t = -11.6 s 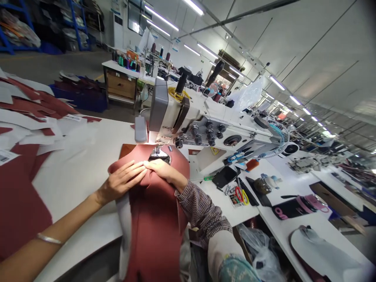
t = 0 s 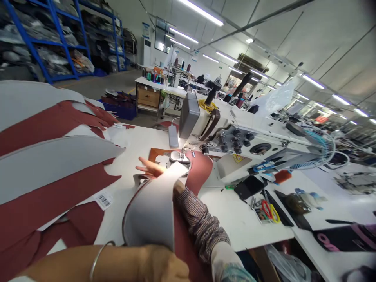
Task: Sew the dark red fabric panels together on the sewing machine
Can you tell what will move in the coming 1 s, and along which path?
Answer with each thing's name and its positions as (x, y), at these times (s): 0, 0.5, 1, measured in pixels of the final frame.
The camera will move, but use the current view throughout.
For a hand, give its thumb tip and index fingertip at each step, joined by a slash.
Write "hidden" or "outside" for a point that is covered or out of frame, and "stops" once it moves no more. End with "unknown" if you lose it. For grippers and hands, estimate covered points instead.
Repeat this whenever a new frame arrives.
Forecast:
dark red and gray fabric panel: (163, 219) (156, 228) (166, 213)
left hand: outside (162, 181)/(165, 184) (165, 171)/(171, 169)
right hand: (147, 180)/(142, 160) (179, 168)/(171, 165) (173, 160)/(179, 166)

